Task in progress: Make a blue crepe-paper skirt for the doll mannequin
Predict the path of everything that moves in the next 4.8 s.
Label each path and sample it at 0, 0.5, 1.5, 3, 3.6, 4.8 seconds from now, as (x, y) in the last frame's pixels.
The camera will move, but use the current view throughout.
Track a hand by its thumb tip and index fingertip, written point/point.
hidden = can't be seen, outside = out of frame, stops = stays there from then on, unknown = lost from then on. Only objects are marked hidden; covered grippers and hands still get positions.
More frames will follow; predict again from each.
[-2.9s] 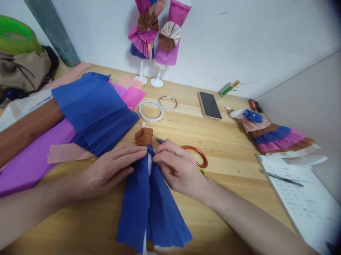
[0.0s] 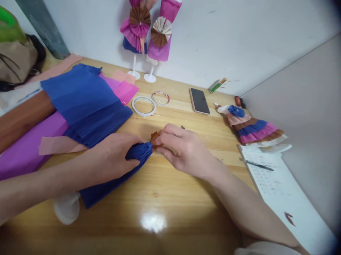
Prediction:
doll mannequin with brown bodice and blue paper skirt: (125, 164) (129, 168) (144, 160) stops
left hand: (138, 157)/(144, 150) (137, 165)/(148, 151) (138, 170)/(148, 166) (137, 171)/(146, 167) stops
right hand: (160, 145)/(157, 148) (159, 150)/(158, 157) (163, 156)/(159, 160) (156, 153)/(157, 160) (160, 149)/(159, 157) (155, 149)/(153, 155)

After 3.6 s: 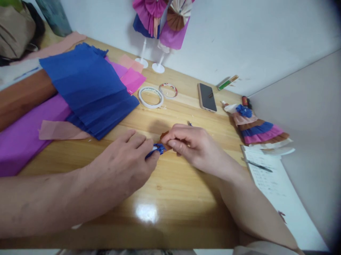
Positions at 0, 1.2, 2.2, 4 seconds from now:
doll mannequin with brown bodice and blue paper skirt: (151, 151) (150, 151) (130, 165) (138, 171)
left hand: (143, 164)/(150, 160) (143, 163)/(150, 160) (142, 147)/(138, 150) unknown
right hand: (168, 142)/(167, 150) (163, 141)/(160, 147) (161, 148)/(160, 151) (166, 161)/(165, 164)

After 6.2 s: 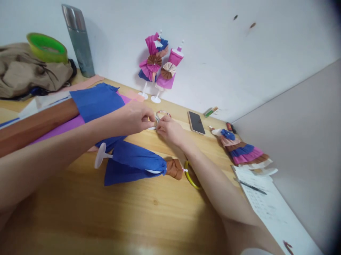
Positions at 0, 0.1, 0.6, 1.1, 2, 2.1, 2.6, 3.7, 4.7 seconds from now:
white tape roll: (155, 123) (154, 123) (153, 126) (151, 124) (150, 125) (150, 125) (151, 129) (156, 126) (155, 125)
left hand: (149, 123)/(150, 125) (146, 125)/(149, 127) (144, 133)/(145, 134) (153, 128)/(150, 131) (152, 128)/(150, 131) (150, 129)/(147, 132) (146, 126)/(146, 129) (136, 103)/(134, 108) (140, 121)/(136, 123)
right hand: (160, 130)/(156, 131) (160, 130)/(159, 132) (157, 127)/(160, 129) (154, 128)/(158, 129) (153, 129)/(156, 130) (153, 129)/(157, 130) (158, 125)/(159, 127) (158, 129)/(159, 120) (170, 125)/(168, 125)

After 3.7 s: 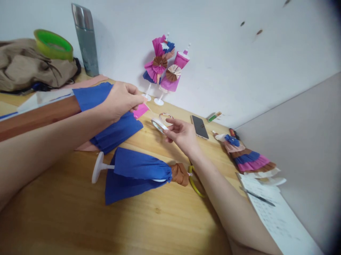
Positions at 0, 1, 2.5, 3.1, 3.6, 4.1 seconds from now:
white tape roll: (160, 127) (160, 125) (166, 131) (170, 131) (158, 138) (159, 134)
left hand: (141, 102)/(139, 106) (144, 121)/(140, 123) (151, 132)/(143, 132) (151, 134)/(155, 134) (148, 137)/(158, 134) (142, 120)/(138, 124)
right hand: (163, 131)/(163, 121) (176, 126)/(173, 127) (176, 123)/(180, 134) (178, 119)/(180, 131) (188, 122)/(185, 120) (182, 157)/(176, 156)

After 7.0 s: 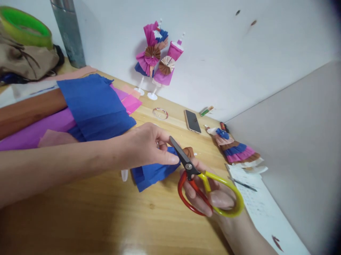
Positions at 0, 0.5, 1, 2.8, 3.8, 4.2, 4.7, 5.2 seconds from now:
doll mannequin with brown bodice and blue paper skirt: (157, 168) (157, 168) (157, 168) (157, 168) (157, 161) (159, 161) (166, 114) (178, 115)
scissors with red and yellow handles: (211, 172) (212, 171) (205, 170) hidden (206, 167) (209, 170) (227, 182) (215, 199)
left hand: (175, 158)/(167, 158) (162, 132)/(148, 144) (151, 130)/(149, 135) (172, 125)/(183, 108) (130, 163)/(123, 171) (129, 161)/(125, 170) (150, 156)/(145, 159) (145, 164)/(137, 161)

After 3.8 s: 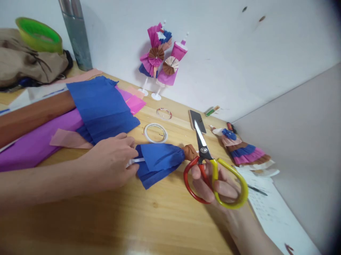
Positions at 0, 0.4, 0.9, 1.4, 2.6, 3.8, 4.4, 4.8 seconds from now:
doll mannequin with brown bodice and blue paper skirt: (161, 159) (162, 160) (169, 113) (181, 115) (158, 113) (176, 134) stops
scissors with red and yellow handles: (210, 166) (212, 168) (229, 180) (219, 198) (192, 185) (189, 188) stops
left hand: (134, 162)/(128, 169) (133, 160)/(130, 168) (153, 155)/(149, 158) (148, 162)/(141, 159) (144, 147)/(146, 152) (150, 163)/(151, 168) stops
right hand: (220, 186)/(197, 177) (223, 191)/(208, 167) (264, 208)/(219, 169) (251, 223)/(196, 191) (187, 199)/(172, 174) (182, 199)/(169, 177) (179, 200)/(173, 183) (178, 193)/(173, 184)

